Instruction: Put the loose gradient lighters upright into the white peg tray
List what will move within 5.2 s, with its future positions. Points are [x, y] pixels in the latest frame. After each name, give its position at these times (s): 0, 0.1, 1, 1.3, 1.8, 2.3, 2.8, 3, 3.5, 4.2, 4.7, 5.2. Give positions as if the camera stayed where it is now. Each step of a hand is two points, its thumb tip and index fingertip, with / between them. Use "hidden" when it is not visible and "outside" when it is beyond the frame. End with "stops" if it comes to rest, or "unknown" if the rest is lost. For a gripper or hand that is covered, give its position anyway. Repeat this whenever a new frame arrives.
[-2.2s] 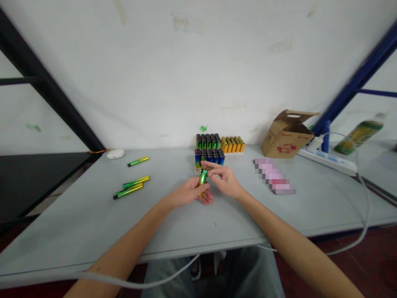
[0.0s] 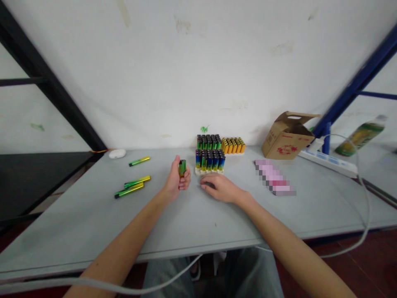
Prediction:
green-yellow gradient lighter: [182, 171] [182, 171] [182, 170] [183, 170] [185, 171] [188, 172] [197, 171] [201, 173] [206, 172] [208, 169] [199, 165] [199, 165]
left hand: [180, 154]/[184, 175] [179, 154]/[183, 176] [180, 160]/[182, 175] [181, 161]/[184, 176] [184, 160]/[187, 177] [187, 164]/[193, 176] [202, 170]/[201, 170] [207, 174]/[204, 171] [206, 172]/[204, 173] [193, 166]/[196, 172] [193, 176]/[192, 172] [195, 174]/[192, 169]
right hand: [203, 187]/[200, 189] [203, 187]/[200, 188] [202, 188]/[200, 189] [202, 188]/[199, 189] [203, 188]/[199, 188] [203, 188]/[199, 189] [208, 174]/[205, 174] [211, 170]/[207, 161] [210, 167]/[211, 161] [212, 166]/[212, 159] [201, 162]/[197, 159] [203, 163]/[198, 159]

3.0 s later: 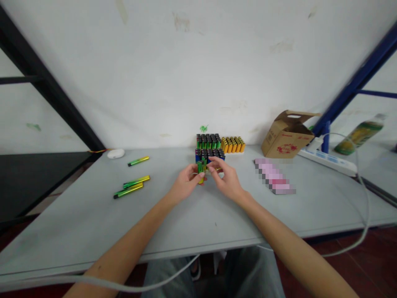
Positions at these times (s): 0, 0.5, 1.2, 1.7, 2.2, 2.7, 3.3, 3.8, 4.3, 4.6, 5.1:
green-yellow gradient lighter: [201, 172] [205, 171] [208, 169] [199, 164] stops
green-yellow gradient lighter: [138, 161] [138, 161] [138, 161] [138, 161] [138, 161] [138, 161] [138, 161] [160, 162] [183, 167] [189, 170] [194, 166]
left hand: [207, 174]/[203, 171] [206, 172]/[204, 173] [193, 166]/[196, 172] [193, 176]/[191, 172] [194, 173]/[191, 168] [190, 175]/[190, 172] [155, 161]/[148, 158] [166, 166]/[164, 160] [180, 167]/[183, 158] [189, 165]/[184, 155] [195, 165]/[194, 168]
right hand: [210, 169]/[207, 160] [209, 166]/[210, 160] [211, 165]/[212, 159] [200, 162]/[197, 158] [203, 163]/[198, 158] [203, 174]/[198, 171] [198, 186]/[196, 187] [198, 185]/[197, 189] [199, 180]/[192, 175] [197, 180]/[193, 172] [194, 177]/[195, 182]

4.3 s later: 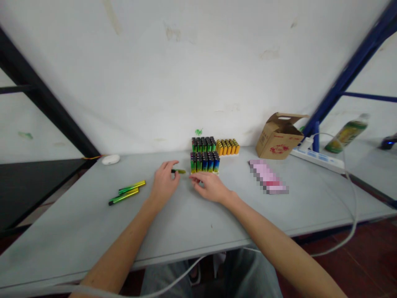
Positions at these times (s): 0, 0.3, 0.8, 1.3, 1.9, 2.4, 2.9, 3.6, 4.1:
green-yellow gradient lighter: [178, 171] [183, 175] [188, 170] [177, 167] [188, 175] [191, 180] [192, 182] [186, 178] [177, 171]
left hand: [176, 171]/[179, 162] [184, 169]/[179, 159] [190, 168]/[190, 171] [181, 161]/[181, 165] [196, 174]/[197, 176] [202, 181]/[199, 186] [204, 183]/[201, 189] [197, 175]/[193, 183] [184, 164]/[187, 171]
right hand: [195, 183]/[188, 179] [192, 184]/[189, 176] [189, 180]/[191, 185] [197, 169]/[195, 174] [201, 167]/[197, 168] [196, 172]/[193, 175] [198, 172]/[195, 178] [201, 175]/[198, 179] [197, 199]/[192, 188]

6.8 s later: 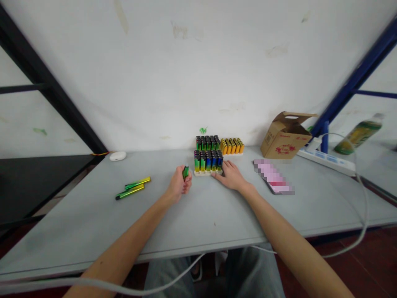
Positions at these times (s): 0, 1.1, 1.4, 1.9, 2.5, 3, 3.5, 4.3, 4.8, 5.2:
green-yellow gradient lighter: [185, 175] [186, 172] [190, 168] [200, 172] [205, 171] [219, 163] stops
left hand: [185, 165]/[186, 180] [185, 166]/[191, 172] [194, 165]/[194, 167] [206, 176]/[207, 172] [205, 175]/[207, 175] [195, 166]/[197, 173] [196, 167]/[198, 174] [196, 171]/[199, 176] [183, 171]/[179, 168] [177, 171]/[172, 168]
right hand: [212, 174]/[217, 164] [213, 174]/[217, 164] [221, 161]/[227, 147] [208, 170]/[205, 165] [210, 166]/[210, 162] [222, 162]/[220, 159] [224, 162]/[221, 158] [223, 162]/[221, 159] [221, 162]/[223, 150] [222, 160]/[223, 149]

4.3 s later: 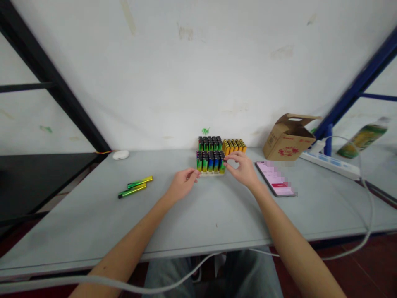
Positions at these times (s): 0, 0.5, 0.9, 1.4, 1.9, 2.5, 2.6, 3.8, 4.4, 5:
green-yellow gradient lighter: [140, 182] [140, 182] [144, 179] [183, 173] [183, 173] [185, 166] [185, 166] [206, 178] stops
left hand: [198, 171]/[200, 176] [185, 171]/[181, 168] [179, 171]/[173, 168] [187, 171]/[189, 170] [184, 174]/[182, 174] [188, 167]/[187, 161] [190, 167]/[188, 160] [210, 180]/[214, 184] [211, 182]/[214, 190] [211, 183]/[211, 191]
right hand: [225, 163]/[223, 160] [223, 163]/[225, 151] [224, 161]/[225, 150] [218, 171]/[218, 159] [218, 177]/[221, 170] [226, 159]/[227, 151] [225, 161]/[223, 157] [210, 169]/[201, 169] [210, 169]/[206, 173] [209, 171]/[206, 174]

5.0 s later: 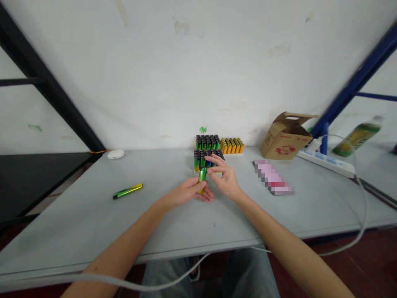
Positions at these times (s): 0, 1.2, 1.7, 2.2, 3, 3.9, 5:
left hand: [208, 183]/[209, 190] [208, 185]/[207, 194] [208, 185]/[207, 193] [208, 184]/[206, 191] [208, 183]/[206, 190] [209, 186]/[206, 192] [197, 179]/[193, 190]
right hand: [207, 171]/[203, 174] [206, 172]/[200, 172] [206, 172]/[201, 175] [208, 174]/[203, 180] [208, 171]/[202, 176] [209, 174]/[205, 182] [206, 171]/[200, 173]

